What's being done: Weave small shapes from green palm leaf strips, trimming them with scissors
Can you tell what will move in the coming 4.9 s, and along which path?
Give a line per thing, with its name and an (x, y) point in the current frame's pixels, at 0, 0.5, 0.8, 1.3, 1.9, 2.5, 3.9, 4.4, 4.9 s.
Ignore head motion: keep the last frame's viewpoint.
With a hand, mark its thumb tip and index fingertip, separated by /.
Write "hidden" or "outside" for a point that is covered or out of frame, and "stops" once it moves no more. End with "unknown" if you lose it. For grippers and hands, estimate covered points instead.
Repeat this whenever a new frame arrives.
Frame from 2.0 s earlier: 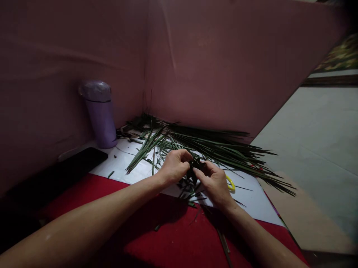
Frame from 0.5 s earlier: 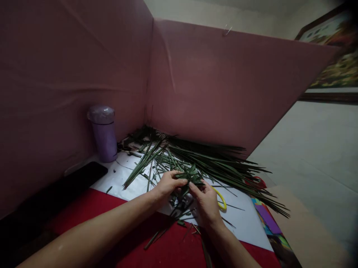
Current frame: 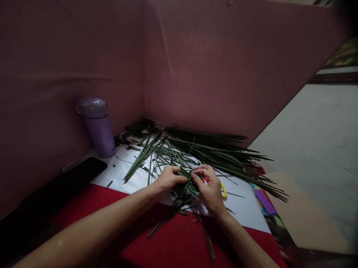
woven green palm leaf shape: (189, 179) (188, 180) (187, 181) (184, 173) (182, 169) (181, 168) (186, 174) stops
left hand: (189, 180)/(188, 177) (189, 184)/(187, 178) (186, 184)/(185, 179) (187, 178)/(182, 174) (185, 177)/(182, 171) (184, 172)/(180, 168) (187, 170)/(184, 173) (188, 172)/(184, 173) (188, 172)/(183, 169)
right hand: (194, 173)/(193, 174) (195, 174)/(195, 178) (194, 176)/(193, 179) (190, 184)/(185, 183) (186, 187)/(180, 184) (185, 187)/(178, 182) (193, 175)/(189, 178) (190, 176)/(189, 182) (189, 177)/(188, 183)

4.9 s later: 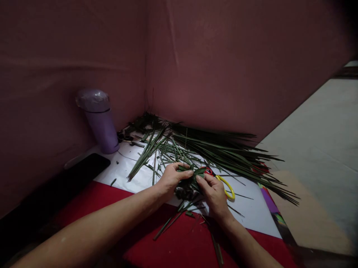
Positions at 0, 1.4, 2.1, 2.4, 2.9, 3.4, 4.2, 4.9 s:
left hand: (196, 173)/(190, 168) (193, 172)/(191, 174) (195, 173)/(192, 175) (195, 175)/(192, 167) (195, 176)/(192, 168) (196, 173)/(194, 166) (200, 185)/(198, 178) (194, 183)/(192, 177)

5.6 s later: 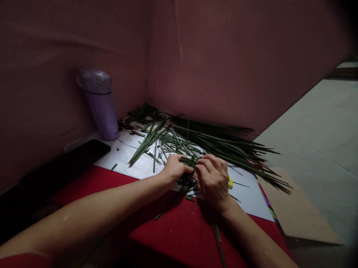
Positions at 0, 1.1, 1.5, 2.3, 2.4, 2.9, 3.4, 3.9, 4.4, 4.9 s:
woven green palm leaf shape: (190, 163) (192, 158) (190, 156) (187, 155) (188, 156) (188, 156) (187, 156) (186, 154) stops
left hand: (195, 171)/(193, 165) (194, 167)/(193, 160) (192, 165)/(192, 158) (191, 162)/(186, 159) (191, 161)/(187, 159) (191, 160)/(183, 157) (189, 160)/(186, 156) (187, 157)/(184, 154) stops
right hand: (196, 169)/(194, 169) (199, 165)/(200, 159) (195, 172)/(190, 167) (190, 174)/(185, 167) (190, 173)/(186, 167) (196, 169)/(192, 163) (206, 166)/(201, 161) (215, 162)/(207, 160) (210, 162)/(204, 162) (208, 162)/(202, 163)

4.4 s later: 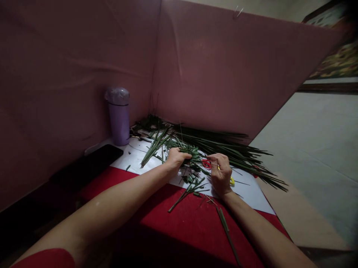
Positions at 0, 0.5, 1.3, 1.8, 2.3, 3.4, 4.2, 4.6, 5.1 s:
right hand: (213, 159)/(208, 160) (212, 159)/(207, 161) (209, 160)/(205, 162) (208, 161)/(204, 162) (207, 161)/(204, 162) (207, 164)/(204, 163) stops

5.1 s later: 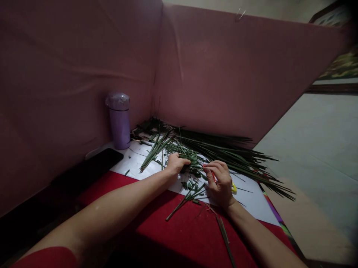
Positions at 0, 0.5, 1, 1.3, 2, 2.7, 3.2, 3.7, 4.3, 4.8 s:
woven green palm leaf shape: (190, 159) (191, 159) (190, 159) (191, 159) (191, 159) (191, 159) (192, 159) (191, 159) (195, 159) (200, 165)
left hand: (193, 162)/(189, 160) (193, 162)/(189, 160) (192, 162)/(188, 160) (192, 162)/(188, 160) (192, 162)/(190, 160) (192, 162)/(190, 159) (192, 162)/(189, 160) (192, 161)/(189, 159) (196, 161)/(192, 158) (201, 168)/(199, 161)
right hand: (207, 172)/(204, 170) (206, 171)/(203, 170) (206, 171)/(203, 170) (206, 171)/(202, 170) (206, 170)/(203, 170) (204, 171)/(201, 170) (205, 172)/(201, 172) (207, 170)/(203, 170) (212, 167)/(208, 165) (210, 165)/(205, 163)

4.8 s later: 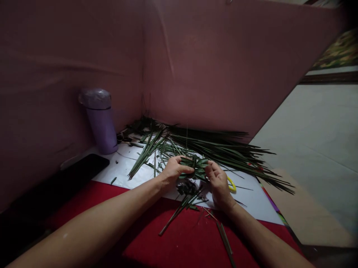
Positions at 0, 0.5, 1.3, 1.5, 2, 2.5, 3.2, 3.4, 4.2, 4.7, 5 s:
left hand: (196, 170)/(193, 161) (197, 167)/(200, 165) (194, 162)/(194, 164) (193, 161)/(193, 164) (193, 163)/(192, 165) (193, 163)/(192, 165) (199, 169)/(198, 169) (198, 168)/(198, 169) (197, 168)/(198, 167) (195, 167)/(195, 166) (194, 162)/(193, 160)
right hand: (206, 166)/(201, 163) (204, 165)/(202, 164) (205, 162)/(201, 163) (211, 161)/(202, 164) (203, 166)/(201, 169) (203, 166)/(200, 169) (205, 164)/(202, 167) (205, 164)/(202, 168) (203, 165)/(206, 176) (204, 165)/(202, 169) (204, 164)/(203, 169)

